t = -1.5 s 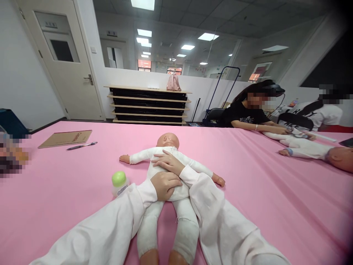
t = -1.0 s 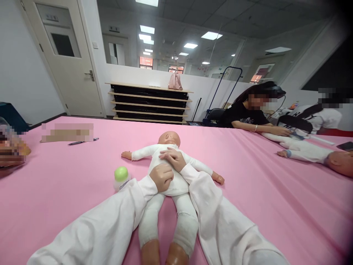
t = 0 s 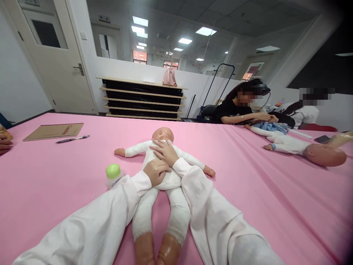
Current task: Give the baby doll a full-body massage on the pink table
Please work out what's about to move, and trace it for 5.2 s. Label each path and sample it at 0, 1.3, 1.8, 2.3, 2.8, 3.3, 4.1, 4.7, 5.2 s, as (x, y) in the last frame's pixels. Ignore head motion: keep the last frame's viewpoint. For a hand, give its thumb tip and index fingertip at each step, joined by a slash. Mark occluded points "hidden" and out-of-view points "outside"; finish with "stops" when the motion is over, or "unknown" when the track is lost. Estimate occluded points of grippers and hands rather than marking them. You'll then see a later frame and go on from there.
left hand: (163, 169)/(171, 172) (168, 178)/(173, 176) (162, 176)/(175, 172) (158, 167)/(160, 158) (152, 193)/(155, 177) (149, 201)/(156, 195) (150, 203)/(156, 196) (149, 201)/(155, 194) (145, 210)/(152, 212)
right hand: (154, 151)/(150, 147) (163, 152)/(156, 154) (150, 154)/(145, 154) (168, 162)/(166, 152) (173, 191)/(175, 170) (172, 203)/(163, 200) (171, 205)/(164, 196) (170, 205)/(165, 196) (177, 208)/(170, 205)

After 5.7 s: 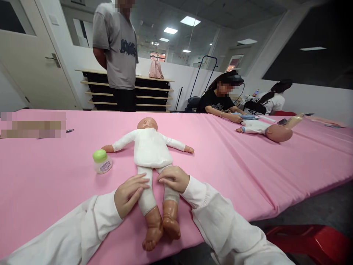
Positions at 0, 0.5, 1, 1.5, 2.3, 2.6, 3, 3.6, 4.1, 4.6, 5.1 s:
left hand: (141, 191)/(150, 186) (143, 188)/(151, 183) (145, 186)/(153, 184) (143, 190)/(150, 194) (152, 143)/(155, 135) (148, 141)/(147, 133) (138, 145)/(138, 139) (155, 155)/(162, 154) (149, 151)/(156, 148) (154, 156)/(160, 159) (152, 157)/(163, 152)
right hand: (158, 182)/(155, 182) (162, 177)/(155, 174) (166, 178)/(158, 177) (172, 179)/(163, 184) (155, 140)/(153, 130) (156, 143)/(157, 135) (168, 139)/(166, 139) (137, 141)/(133, 141) (152, 140)/(149, 132) (144, 139)/(140, 142) (141, 142)/(136, 141)

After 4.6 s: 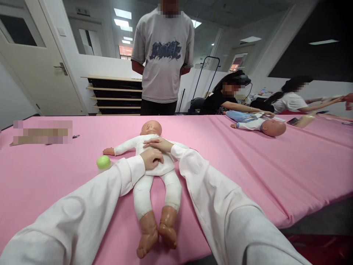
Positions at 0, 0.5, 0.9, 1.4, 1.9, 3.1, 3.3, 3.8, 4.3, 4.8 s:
left hand: (157, 161)/(162, 165) (155, 162)/(166, 157) (152, 157)/(156, 151) (147, 162)/(146, 152) (146, 143)/(143, 136) (154, 147)/(154, 148) (155, 142)/(156, 140) (153, 151)/(151, 151) (152, 161)/(150, 162) (153, 156)/(152, 157)
right hand: (146, 145)/(142, 147) (143, 147)/(139, 146) (154, 146)/(151, 139) (165, 159)/(164, 151) (163, 144)/(164, 138) (157, 148)/(155, 147) (156, 143)/(155, 140) (157, 152)/(156, 151) (160, 161)/(158, 162) (158, 156)/(157, 156)

